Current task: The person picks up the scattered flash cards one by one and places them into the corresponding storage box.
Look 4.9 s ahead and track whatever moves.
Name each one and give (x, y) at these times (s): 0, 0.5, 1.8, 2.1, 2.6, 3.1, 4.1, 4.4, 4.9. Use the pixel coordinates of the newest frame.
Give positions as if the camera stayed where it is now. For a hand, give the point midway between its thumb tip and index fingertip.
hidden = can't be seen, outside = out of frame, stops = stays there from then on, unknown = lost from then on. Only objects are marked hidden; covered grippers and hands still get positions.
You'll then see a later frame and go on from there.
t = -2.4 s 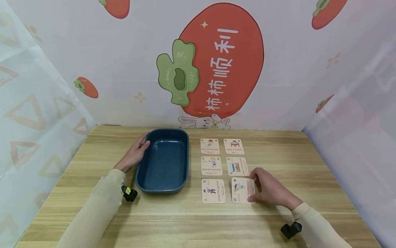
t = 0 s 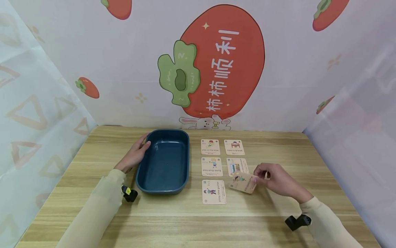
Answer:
flash card with a figure in teal: (244, 183) (240, 169) (218, 150) (215, 149) (206, 148) (195, 145) (177, 145) (176, 148) (176, 154)
right hand: (255, 182) (252, 170) (231, 152) (227, 151) (218, 149) (207, 146) (189, 145) (186, 148) (184, 153)

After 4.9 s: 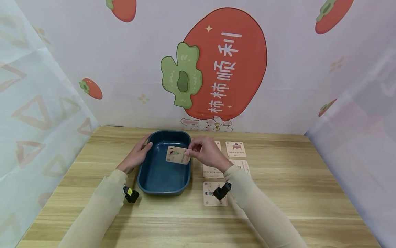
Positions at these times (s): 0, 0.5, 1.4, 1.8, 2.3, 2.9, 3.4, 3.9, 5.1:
flash card with a figure in teal: (178, 155) (177, 159) (167, 165) stops
right hand: (186, 154) (185, 158) (185, 159) (189, 158) (197, 159) (210, 161) (220, 163) (224, 170) (221, 197)

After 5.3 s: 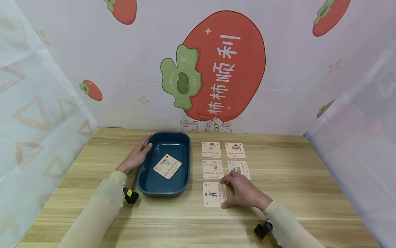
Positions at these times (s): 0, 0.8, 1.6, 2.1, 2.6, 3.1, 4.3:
"play the guitar" flash card: (215, 195) (216, 194) (217, 191) (218, 188) (217, 188) (217, 185) (219, 162)
right hand: (221, 197) (222, 196) (225, 190) (227, 187) (226, 185) (227, 181) (232, 160)

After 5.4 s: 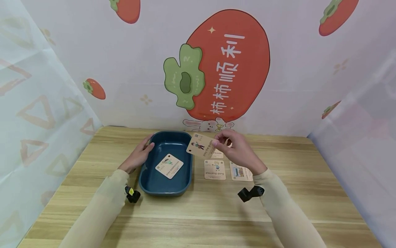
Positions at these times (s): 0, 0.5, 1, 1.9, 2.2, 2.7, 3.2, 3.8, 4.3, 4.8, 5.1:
"play the guitar" flash card: (201, 146) (190, 144) (182, 146) (180, 157) (179, 159) (178, 165) (175, 167) stops
right hand: (213, 145) (200, 142) (191, 143) (187, 154) (186, 157) (185, 158) (187, 158) (196, 158) (206, 161) (217, 162) (223, 163)

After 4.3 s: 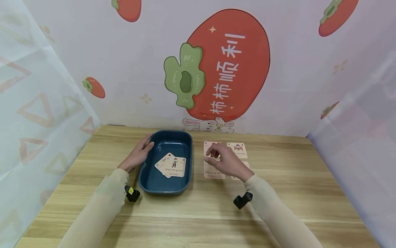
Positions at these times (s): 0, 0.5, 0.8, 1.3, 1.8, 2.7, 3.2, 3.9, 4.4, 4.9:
right hand: (206, 160) (216, 161) (223, 162) (234, 164) (240, 166) (243, 173) (244, 172) (246, 172) (250, 170) (253, 170)

